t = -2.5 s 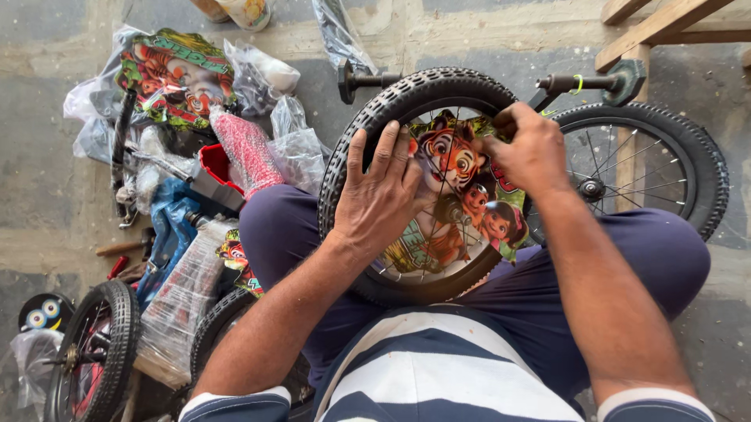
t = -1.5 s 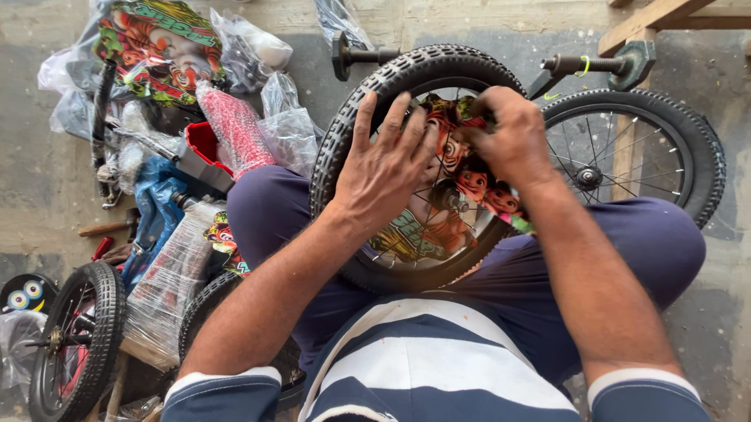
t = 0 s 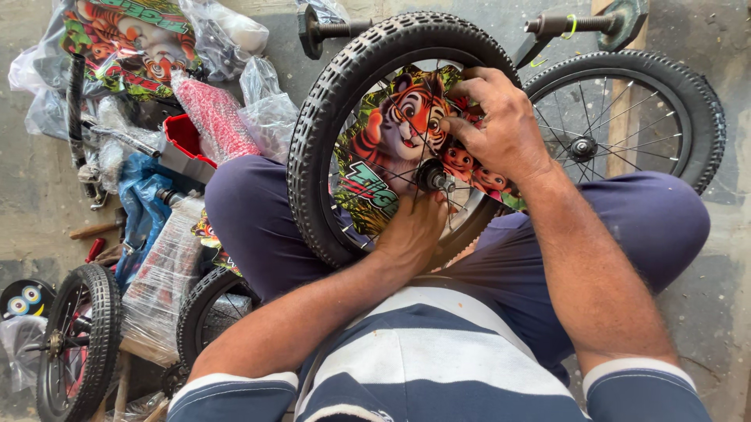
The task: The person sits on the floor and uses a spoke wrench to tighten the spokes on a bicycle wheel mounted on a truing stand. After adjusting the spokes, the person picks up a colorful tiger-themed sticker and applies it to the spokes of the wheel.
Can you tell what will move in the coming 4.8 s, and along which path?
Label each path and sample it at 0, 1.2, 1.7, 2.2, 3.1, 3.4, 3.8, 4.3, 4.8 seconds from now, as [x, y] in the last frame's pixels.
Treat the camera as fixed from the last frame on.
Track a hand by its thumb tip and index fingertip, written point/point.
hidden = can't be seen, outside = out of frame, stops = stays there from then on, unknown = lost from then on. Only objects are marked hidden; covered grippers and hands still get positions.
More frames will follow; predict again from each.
small black bicycle wheel: [408, 143] [407, 158] [405, 147] [407, 148] [403, 152] [408, 158] [406, 169] [410, 166] [410, 160]
colorful tiger-themed spoke sticker: [417, 147] [432, 162] [426, 154] [418, 156] [408, 158] [411, 154] [421, 171] [423, 175] [426, 176]
left hand: [436, 250]/[435, 201] [404, 151]/[406, 111] [412, 142]/[398, 101] [477, 246]/[481, 223] [478, 247]/[476, 190] [488, 239]/[480, 224] [431, 117]/[408, 97] [397, 90]/[388, 93] [479, 125]/[499, 96]
right hand: [444, 125]/[456, 91] [444, 120]/[474, 92] [479, 121]/[498, 91] [484, 111]/[504, 92] [474, 96]/[480, 93] [477, 106]/[481, 97] [481, 124]/[485, 101] [474, 106]/[468, 88] [515, 87]/[514, 69]

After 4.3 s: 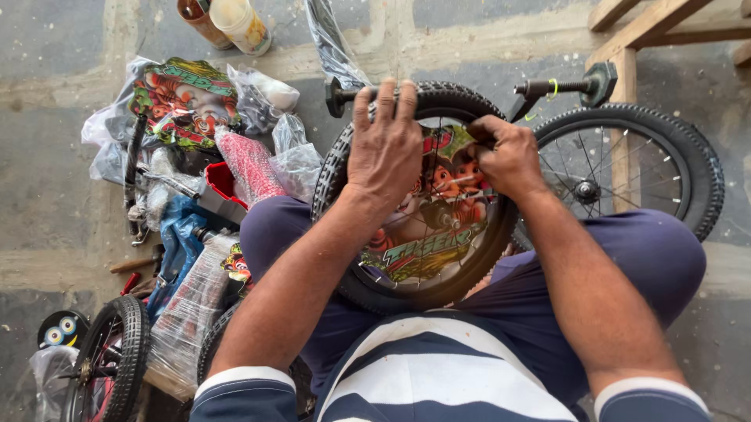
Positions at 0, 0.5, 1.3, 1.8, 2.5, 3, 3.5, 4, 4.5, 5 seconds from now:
colorful tiger-themed spoke sticker: [428, 205] [432, 206] [437, 209] [436, 209] [437, 217] [437, 214] [441, 218] [443, 215] [422, 201] [427, 202]
left hand: [404, 131]/[396, 133] [478, 161]/[495, 135] [497, 155]/[492, 141] [492, 152]/[488, 142] [468, 129]/[459, 137] [493, 156]/[481, 144] [475, 125]/[465, 125] [471, 132]/[458, 127] [456, 134]/[449, 106] [404, 177]/[382, 121]
right hand: [475, 144]/[468, 129] [509, 128]/[509, 113] [480, 199]/[494, 206] [493, 183]/[500, 185] [478, 197]/[498, 194] [487, 190]/[495, 192] [486, 181]/[491, 181] [485, 187]/[491, 184] [490, 192]/[501, 185] [497, 176]/[506, 173]

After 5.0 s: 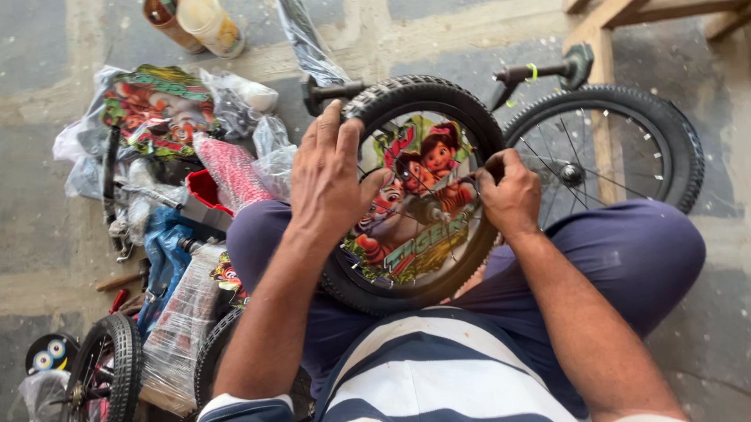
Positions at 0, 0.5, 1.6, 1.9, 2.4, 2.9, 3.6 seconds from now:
small black bicycle wheel: [408, 195] [406, 196] [407, 196] [410, 194] [399, 196] [411, 169] [558, 205]
colorful tiger-themed spoke sticker: [411, 199] [410, 199] [412, 205] [411, 202] [404, 202] [415, 194] [551, 219]
left hand: [385, 176]/[357, 120] [382, 181]/[345, 95] [387, 189]/[347, 93] [359, 153]/[351, 86] [347, 197]/[294, 153] [330, 246]/[274, 180] [394, 246]/[362, 171]
right hand: [481, 169]/[490, 165] [471, 153]/[480, 144] [478, 168]/[482, 164] [481, 167]/[480, 161] [485, 160]/[487, 151] [530, 168]/[546, 158] [493, 286]/[540, 270]

